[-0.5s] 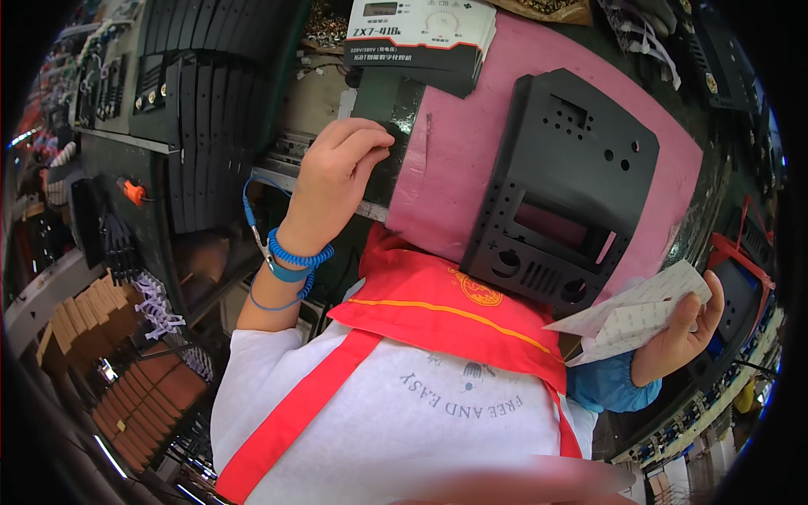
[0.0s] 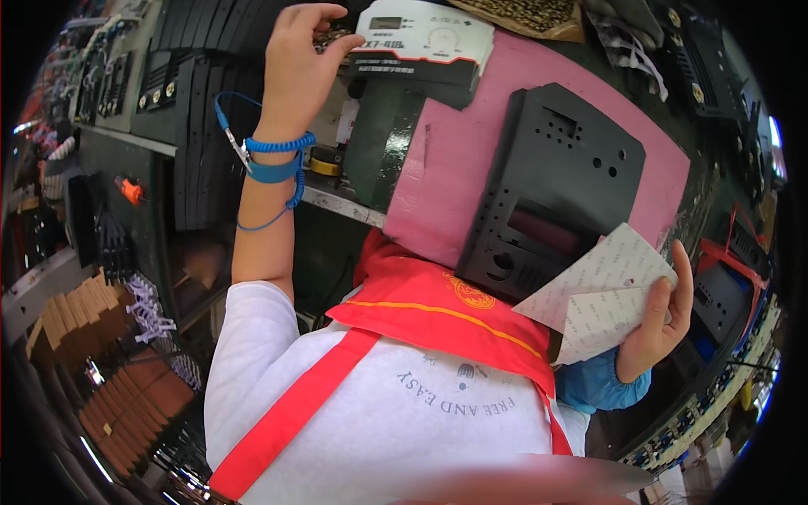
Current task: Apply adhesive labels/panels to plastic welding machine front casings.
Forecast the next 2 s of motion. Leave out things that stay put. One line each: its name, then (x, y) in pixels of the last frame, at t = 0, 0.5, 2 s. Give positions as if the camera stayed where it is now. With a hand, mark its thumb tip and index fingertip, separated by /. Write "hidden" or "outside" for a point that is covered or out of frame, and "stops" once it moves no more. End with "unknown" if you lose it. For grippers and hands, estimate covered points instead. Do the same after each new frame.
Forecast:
adhesive panel label: (600, 290) (573, 262) (450, 150)
white backing paper: (602, 297) (574, 265) (628, 347)
left hand: (353, 34)/(344, 14) (622, 260)/(623, 208) (425, 69)/(449, 7)
right hand: (668, 274)/(679, 248) (617, 233)/(651, 218) (709, 309)/(666, 312)

